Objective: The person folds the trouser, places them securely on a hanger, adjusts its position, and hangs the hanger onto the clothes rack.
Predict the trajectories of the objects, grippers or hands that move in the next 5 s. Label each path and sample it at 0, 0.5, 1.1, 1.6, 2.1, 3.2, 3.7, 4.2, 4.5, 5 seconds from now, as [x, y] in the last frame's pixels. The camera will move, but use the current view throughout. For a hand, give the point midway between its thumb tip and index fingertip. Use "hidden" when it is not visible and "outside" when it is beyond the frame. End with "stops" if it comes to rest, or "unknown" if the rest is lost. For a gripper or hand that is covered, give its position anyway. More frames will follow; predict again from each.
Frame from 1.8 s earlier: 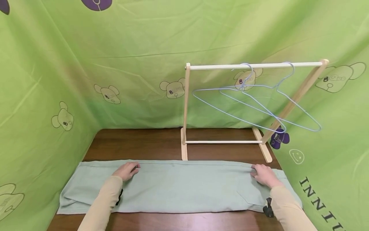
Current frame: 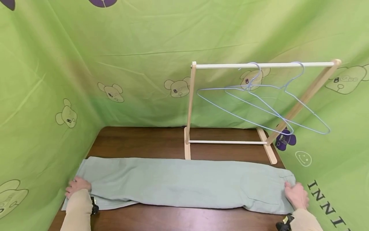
left hand: [89, 182] [82, 178] [118, 167] [152, 164] [152, 160] [151, 162] [144, 162] [125, 162] [116, 164] unknown
right hand: [302, 183] [310, 189] [303, 183] [253, 166] [252, 167] [253, 168] [250, 172] [248, 172] unknown

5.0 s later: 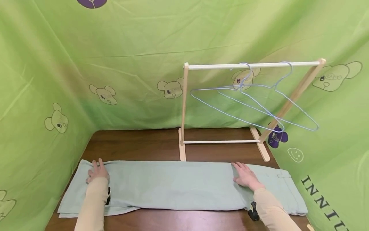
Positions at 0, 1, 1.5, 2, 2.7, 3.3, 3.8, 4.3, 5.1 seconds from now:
pale green trousers: [182, 185] [182, 184] [182, 184] [182, 182] [181, 180] stops
right hand: [243, 171] [238, 177] [239, 181] [238, 180] [233, 181] [230, 196] [231, 190] unknown

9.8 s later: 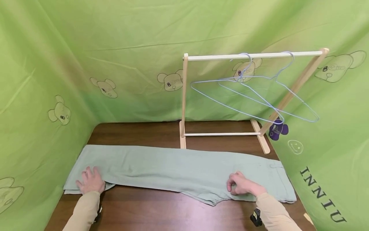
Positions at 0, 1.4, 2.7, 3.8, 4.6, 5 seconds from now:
right hand: [242, 193] [242, 193] [227, 182] [223, 189] [225, 205] [224, 197]

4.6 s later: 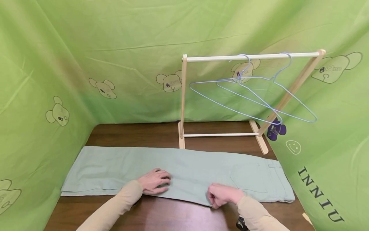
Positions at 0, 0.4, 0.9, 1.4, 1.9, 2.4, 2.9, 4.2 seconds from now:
left hand: [178, 186] [170, 188] [169, 179] [167, 181] [130, 176] [90, 182] [90, 184] [82, 183]
right hand: [225, 205] [223, 197] [223, 193] [223, 193] [225, 200] [225, 200] [227, 201] [225, 204]

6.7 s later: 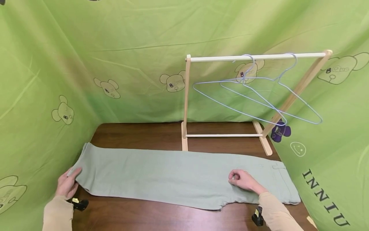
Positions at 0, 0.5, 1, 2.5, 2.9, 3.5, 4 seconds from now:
pale green trousers: hidden [184, 177] [186, 178] [193, 179] stops

